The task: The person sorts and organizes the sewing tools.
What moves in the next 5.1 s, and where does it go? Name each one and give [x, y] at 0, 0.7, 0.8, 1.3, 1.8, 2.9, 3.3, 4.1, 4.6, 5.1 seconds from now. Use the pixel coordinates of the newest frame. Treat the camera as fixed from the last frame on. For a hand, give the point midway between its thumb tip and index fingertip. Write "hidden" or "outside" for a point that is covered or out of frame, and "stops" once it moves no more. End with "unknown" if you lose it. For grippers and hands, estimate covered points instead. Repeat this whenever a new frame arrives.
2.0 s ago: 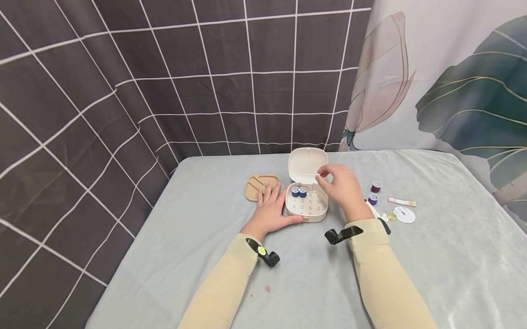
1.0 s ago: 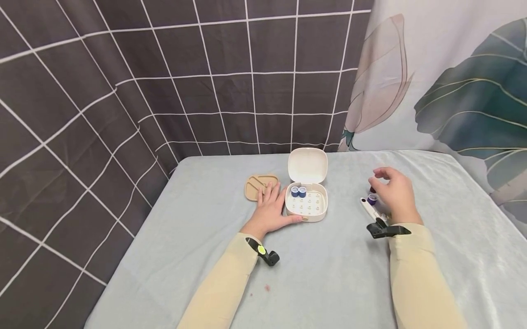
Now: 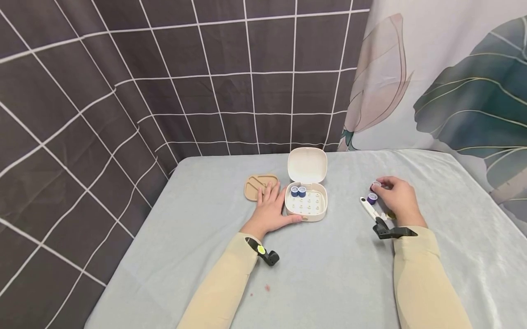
dark red thread spool: [375, 186] [357, 179] [353, 179] [341, 177] [319, 176] [296, 194] stops
right hand: [380, 183] [362, 175] [358, 175] [346, 175] [324, 174] [297, 194] stops

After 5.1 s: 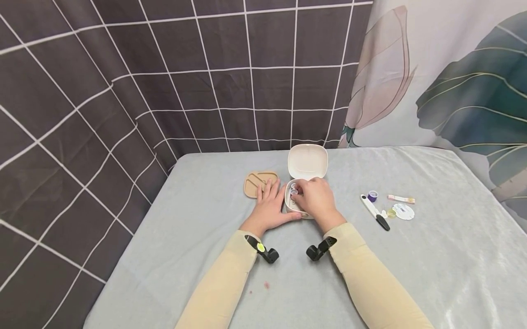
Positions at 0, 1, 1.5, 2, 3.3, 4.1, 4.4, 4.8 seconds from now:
purple thread spool: [372, 196] [372, 196] [372, 196] [372, 197] [363, 184] [319, 184] [312, 186] [304, 192]
right hand: [299, 193] [335, 174] [366, 181] [376, 189] [368, 182] [322, 183] [316, 185] [308, 192]

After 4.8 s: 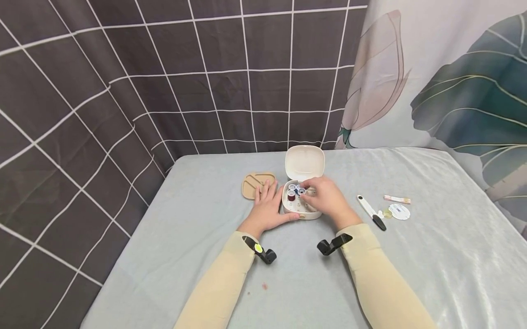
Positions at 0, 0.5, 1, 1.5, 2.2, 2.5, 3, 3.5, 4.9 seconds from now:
right hand: [305, 192] [303, 195] [303, 196] [303, 196] [304, 196] [304, 196] [309, 187] [323, 186] [316, 202]

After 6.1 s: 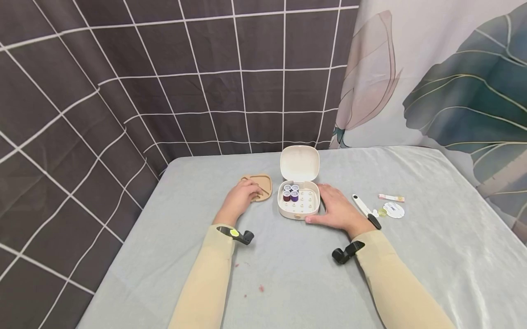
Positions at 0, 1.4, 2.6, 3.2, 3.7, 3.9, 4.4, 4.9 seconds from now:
tan wooden insert tray: [256, 188] [281, 187] [301, 195] stops
left hand: [263, 195] [287, 195] [307, 205] stops

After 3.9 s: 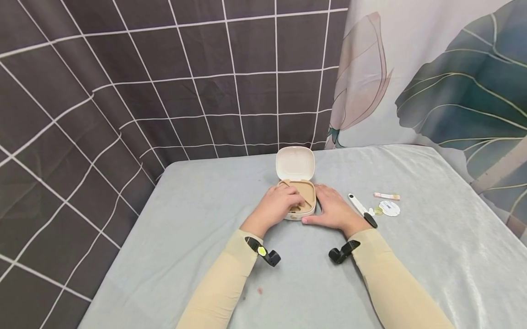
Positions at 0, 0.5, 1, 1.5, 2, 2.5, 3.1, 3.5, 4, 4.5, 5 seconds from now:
left hand: [305, 207] [306, 208] [305, 208] [301, 193] [285, 200] [288, 202] [290, 204] unknown
right hand: [310, 203] [310, 203] [310, 203] [310, 203] [309, 203] [309, 203] [315, 204] [332, 188] [358, 189] [360, 205] [360, 203]

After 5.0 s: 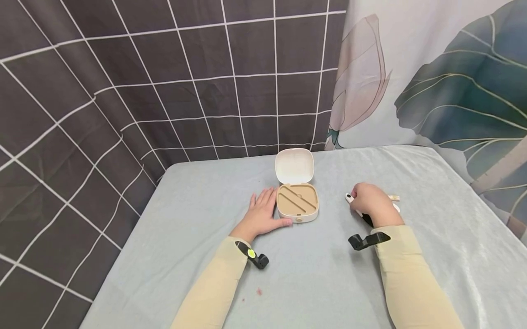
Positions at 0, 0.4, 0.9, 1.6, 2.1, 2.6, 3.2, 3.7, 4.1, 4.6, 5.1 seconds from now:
white and black thread snips: [361, 210] [351, 204] [327, 195] [301, 192] [294, 193] [292, 195] [291, 194] [291, 195] [296, 198] stops
right hand: [359, 204] [349, 196] [325, 188] [298, 185] [292, 188] [291, 191] [290, 192] [289, 190] [300, 180] [346, 175] [372, 177]

